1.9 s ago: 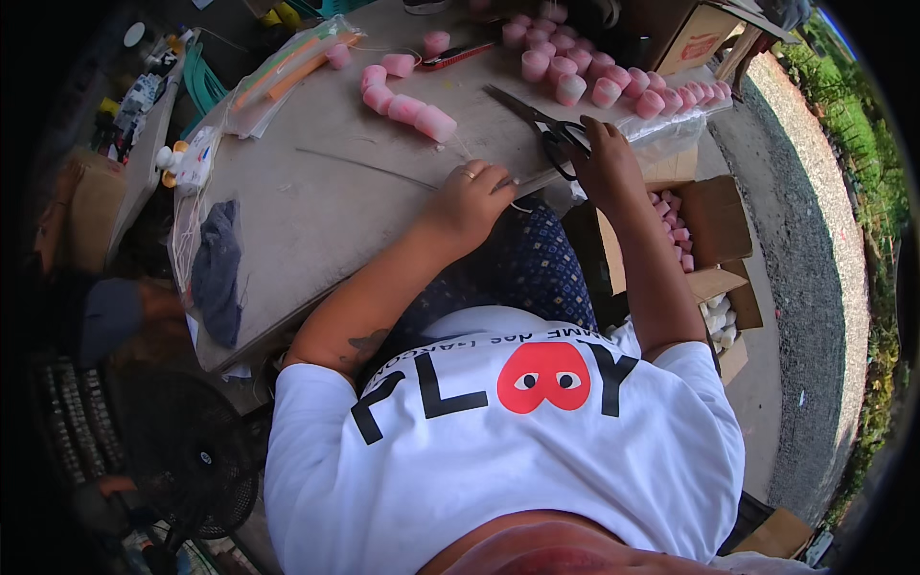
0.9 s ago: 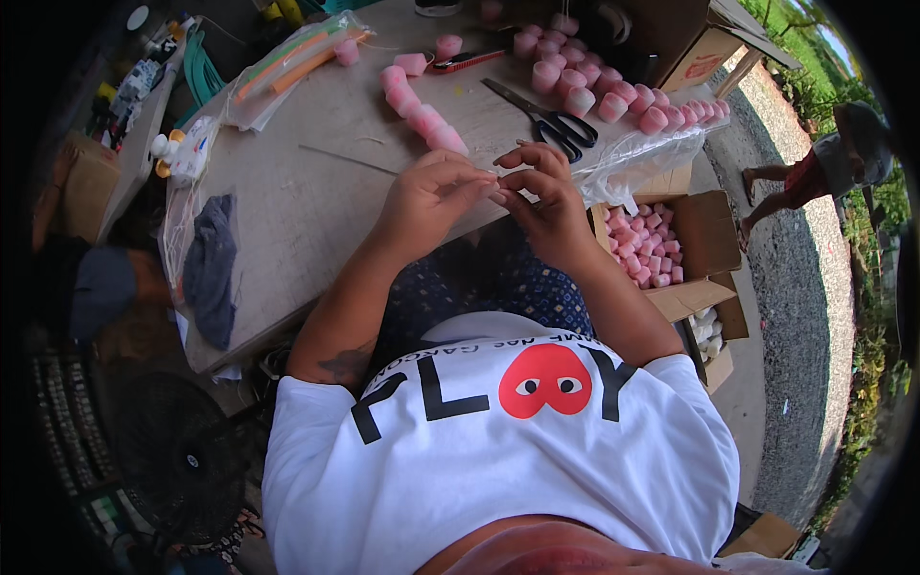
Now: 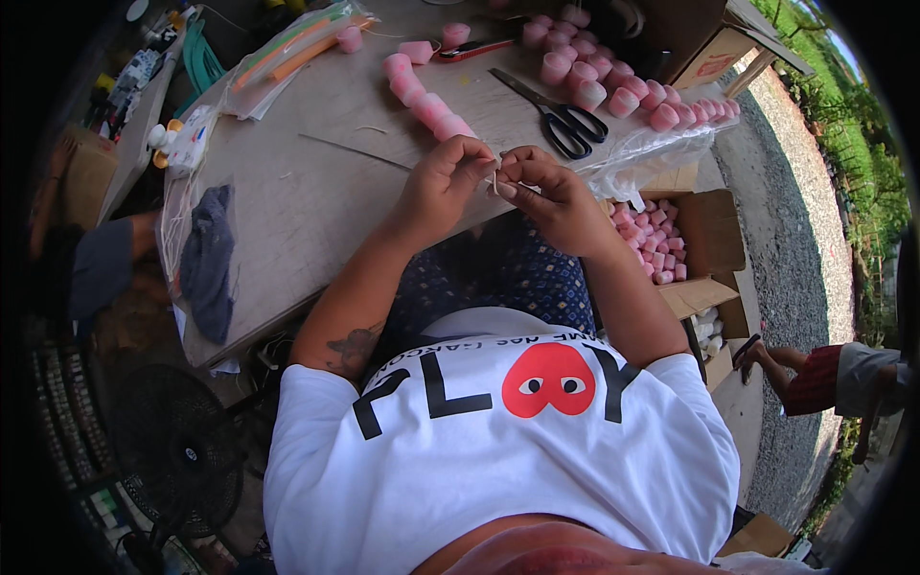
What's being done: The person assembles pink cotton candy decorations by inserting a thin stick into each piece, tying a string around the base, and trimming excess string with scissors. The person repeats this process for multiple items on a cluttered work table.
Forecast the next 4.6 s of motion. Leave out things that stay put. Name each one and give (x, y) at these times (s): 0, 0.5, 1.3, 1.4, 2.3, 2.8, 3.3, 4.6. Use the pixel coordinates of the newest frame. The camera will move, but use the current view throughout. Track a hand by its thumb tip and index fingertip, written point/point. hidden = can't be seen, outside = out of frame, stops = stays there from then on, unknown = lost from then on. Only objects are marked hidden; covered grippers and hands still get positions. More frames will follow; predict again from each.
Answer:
pink cylindrical piece: (454, 131) (461, 135) (464, 133) (463, 135) (459, 135) (460, 133) (456, 127) (425, 202)
thin white string: (497, 180) (491, 172) (496, 172) (494, 173) (488, 168) (491, 172) (496, 190) (442, 160)
left hand: (490, 164)/(489, 164) (485, 158)/(488, 165) (488, 166)/(485, 166) (490, 164)/(484, 165) (481, 166)/(471, 170) (490, 168)/(477, 179) (481, 167)/(479, 149) (430, 222)/(438, 183)
right hand: (498, 195)/(494, 183) (496, 182)/(498, 178) (498, 187)/(500, 174) (502, 184)/(499, 176) (501, 184)/(502, 172) (500, 189)/(498, 175) (526, 208)/(523, 195) (454, 148)/(441, 135)

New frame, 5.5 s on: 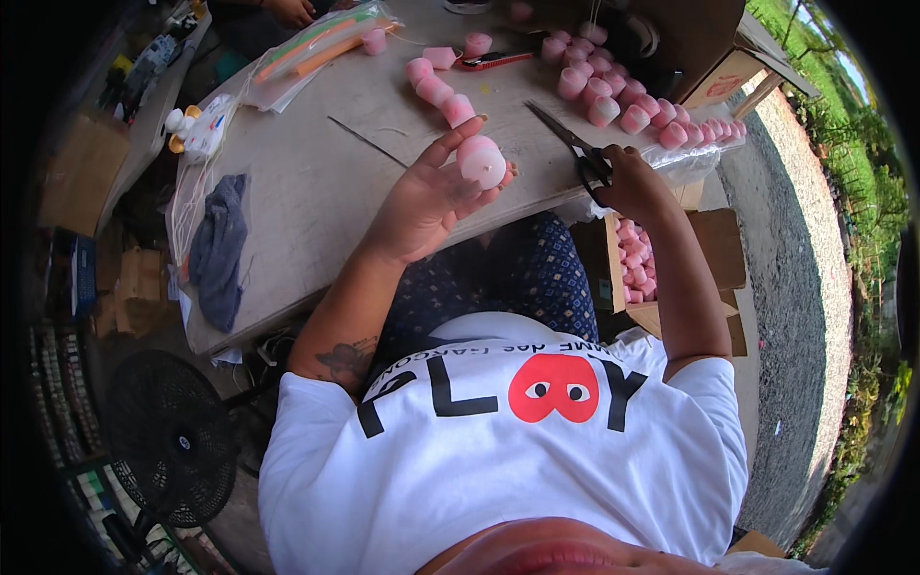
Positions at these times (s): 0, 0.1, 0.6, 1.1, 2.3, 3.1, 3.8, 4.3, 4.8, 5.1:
large scissors with dark handles: (579, 149) (581, 152) (653, 165) (756, 197) (572, 195) (680, 211) (571, 144) stops
pink cylindrical piece: (482, 161) (482, 161) (504, 161) (501, 155) (433, 118) (518, 178) hidden hidden hidden hidden
pink cylindrical piece: (457, 111) (457, 111) (457, 111) (457, 111) (457, 111) (457, 111) (458, 111) (475, 134) (517, 156) (518, 160)
pink cylindrical piece: (434, 91) (434, 91) (434, 91) (434, 91) (434, 91) (434, 91) (434, 91) (451, 100) (496, 114) (495, 119)
pink cylindrical piece: (420, 72) (420, 72) (420, 72) (420, 72) (420, 72) (420, 72) (420, 72) (440, 82) (478, 89) (479, 94)
pink cylindrical piece: (438, 57) (438, 57) (438, 57) (438, 57) (438, 57) (438, 57) (438, 57) (447, 60) (461, 70) (464, 72)
thin white string: (469, 135) (471, 135) (473, 135) hidden (467, 138) (475, 159) (481, 175) (507, 175) (546, 218) (543, 216)
left hand: (469, 175)/(479, 126) (473, 178)/(483, 127) (515, 190)/(505, 149) (520, 180)/(505, 135) (435, 114)/(455, 99) (532, 197)/(519, 149) (458, 143)/(477, 137) (478, 163)/(490, 153) (542, 236)/(551, 220) (536, 222)/(535, 216)
right hand: (597, 179)/(606, 163) (593, 180)/(609, 165) (582, 207)/(593, 159) (663, 198)/(700, 139) (578, 251)/(542, 234) (668, 253)/(631, 233) (586, 165)/(592, 144) (511, 191)/(503, 172) (542, 240)/(546, 230) (534, 237)/(540, 227)

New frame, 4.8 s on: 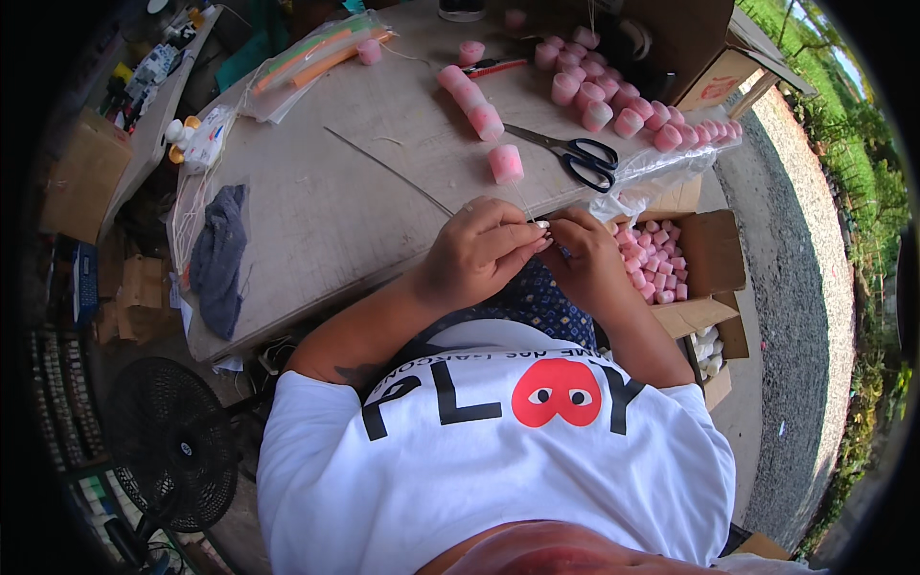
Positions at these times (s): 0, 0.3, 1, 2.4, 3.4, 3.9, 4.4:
pink cylindrical piece: (505, 164) (505, 167) (498, 170) (503, 166) (509, 169) (504, 164) (481, 161)
thin white string: (540, 224) (537, 222) (523, 207) (516, 206) (517, 194) stops
left hand: (535, 242)/(542, 226) (529, 228)/(527, 223) (511, 209)/(516, 204) (513, 189)/(514, 193) (507, 187)/(513, 192) (513, 194)/(501, 194) (517, 192)/(501, 198)
right hand: (536, 247)/(539, 236) (528, 244)/(533, 233) (533, 223)/(519, 216) (524, 217)/(513, 215) (521, 213)/(521, 198) (527, 213)/(517, 203) (522, 214)/(516, 204)

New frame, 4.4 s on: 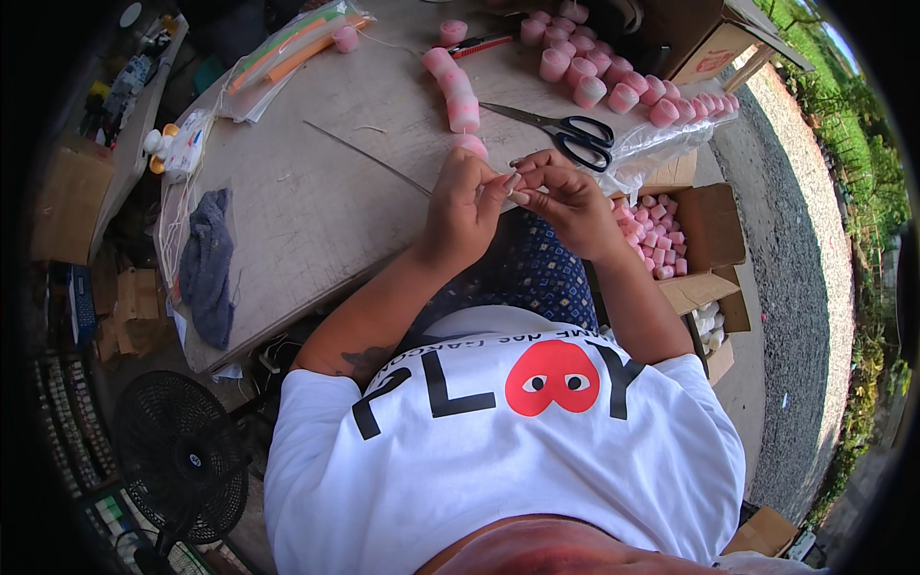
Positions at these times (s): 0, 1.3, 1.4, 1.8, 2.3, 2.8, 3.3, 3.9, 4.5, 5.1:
pink cylindrical piece: (469, 148) (478, 142) (478, 140) (481, 142) (478, 143) (478, 145) (478, 142) (474, 147) (484, 148) (496, 170)
pink cylindrical piece: (456, 86) (456, 86) (456, 86) (456, 86) (456, 86) (456, 86) (456, 86) (456, 86) (456, 86) (451, 110)
pink cylindrical piece: (440, 63) (440, 63) (440, 63) (440, 63) (440, 63) (440, 63) (440, 63) (440, 63) (440, 63) (419, 92)
thin white string: (512, 183) (495, 180) (499, 177) (509, 178) (506, 180) (507, 179) (506, 179) (510, 192) (495, 208) (490, 170)
left hand: (509, 176)/(492, 183) (495, 174)/(487, 173) (496, 178)/(499, 166) (498, 183)/(507, 168) (499, 180)/(500, 171) (491, 174)/(490, 172) (499, 180)/(498, 179) (491, 181)/(490, 181) (482, 168)/(491, 125) (519, 210)/(496, 136)
right hand: (516, 198)/(509, 189) (506, 194)/(506, 184) (513, 188)/(510, 181) (528, 183)/(511, 177) (518, 183)/(506, 181) (522, 188)/(520, 172) (513, 194)/(514, 179) (532, 211)/(529, 199) (542, 186)/(539, 156) (487, 159)/(476, 139)

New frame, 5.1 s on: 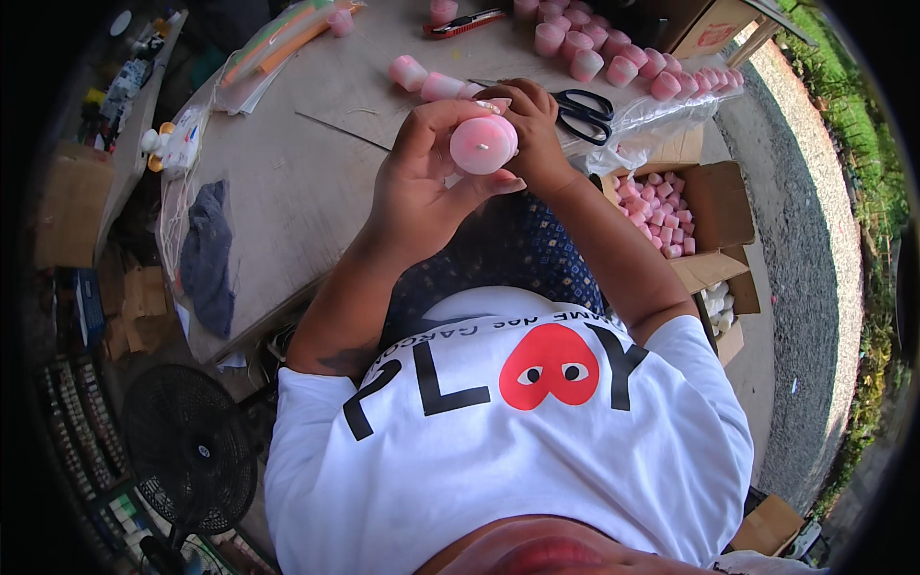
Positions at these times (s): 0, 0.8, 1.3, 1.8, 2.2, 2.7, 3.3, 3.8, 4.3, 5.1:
large scissors with dark handles: (556, 103) (571, 117) (590, 149) (588, 135) (663, 155) (584, 123) (503, 204) (698, 171) (577, 131) (561, 86)
pink cylindrical piece: (483, 144) (474, 142) (491, 146) (489, 143) (492, 137) (483, 140) (424, 116) (567, 201) hidden hidden
pink cylindrical piece: (471, 93) (476, 101) (476, 101) (476, 101) (476, 101) (476, 101) (476, 101) (476, 101) (476, 101) (477, 139)
pink cylindrical piece: (441, 88) (442, 86) (442, 86) (442, 86) (442, 86) (442, 86) (442, 86) (442, 86) (442, 86) (425, 99)
pink cylindrical piece: (408, 72) (410, 69) (410, 69) (410, 69) (410, 69) (410, 69) (410, 69) (410, 69) (410, 69) (390, 78)
thin white string: (484, 147) (501, 124) hidden hidden hidden hidden (464, 132) (494, 129) (494, 129) (510, 146)
left hand: (509, 184)/(481, 109) (497, 157)/(476, 125) (507, 159)/(485, 126) (512, 164)/(485, 126) (511, 159)/(480, 122) (508, 159)/(478, 121) (412, 105)/(478, 99) (580, 222)/(549, 182) (472, 170)/(464, 148) (454, 157)/(483, 123)
right hand: (482, 136)/(469, 116) (600, 157)/(589, 119) (560, 172)/(613, 91) (540, 179)/(577, 93) (574, 176)/(628, 94) (542, 172)/(573, 93) (525, 226)/(482, 228) (669, 193)/(659, 149) (589, 158)/(607, 116) (536, 156)/(517, 146)

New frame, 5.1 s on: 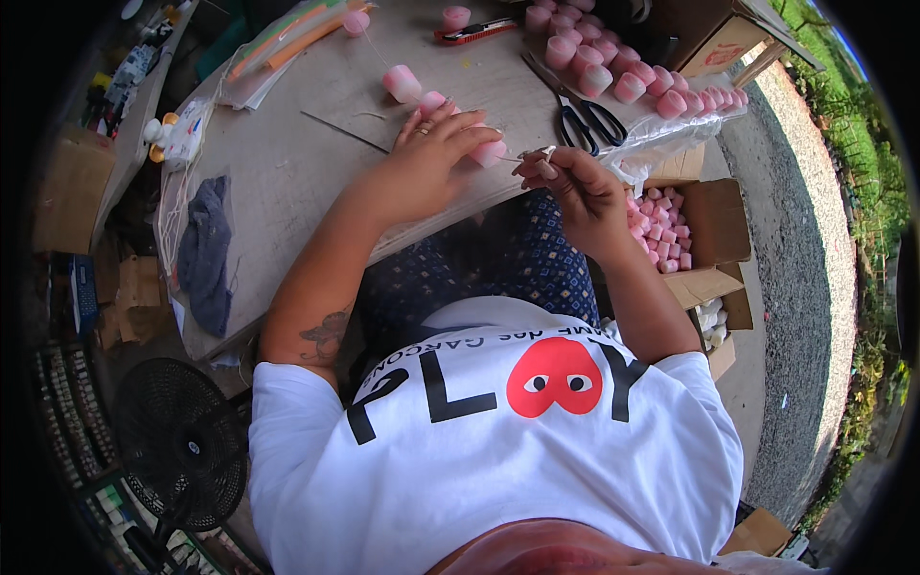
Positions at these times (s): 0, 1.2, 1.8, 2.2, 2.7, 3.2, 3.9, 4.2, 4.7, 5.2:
pink cylindrical piece: (486, 149) (433, 76) stops
pink cylindrical piece: (436, 106) (395, 70) stops
pink cylindrical piece: (402, 83) (369, 59) stops
thin white string: (517, 158) (512, 144) (514, 170) (533, 160) (529, 156) (512, 166) (507, 144) (513, 163) (513, 158) (500, 146)
left hand: (460, 166)/(491, 134) (500, 172)/(502, 171) (502, 154)/(521, 152) (522, 172)/(530, 161) (520, 161)/(520, 156) (511, 144)/(508, 140) (503, 140)/(502, 154) (507, 146)/(498, 155) (512, 150)/(501, 156) (499, 143)/(485, 153)
right hand: (543, 170)/(526, 158) (527, 184)/(537, 164) (531, 181)/(529, 166) (549, 172)/(549, 160) (534, 177)/(538, 163) (518, 175)/(513, 171) (511, 166)/(516, 149) (525, 170)/(509, 166) (517, 174)/(521, 161) (513, 172)/(517, 153)

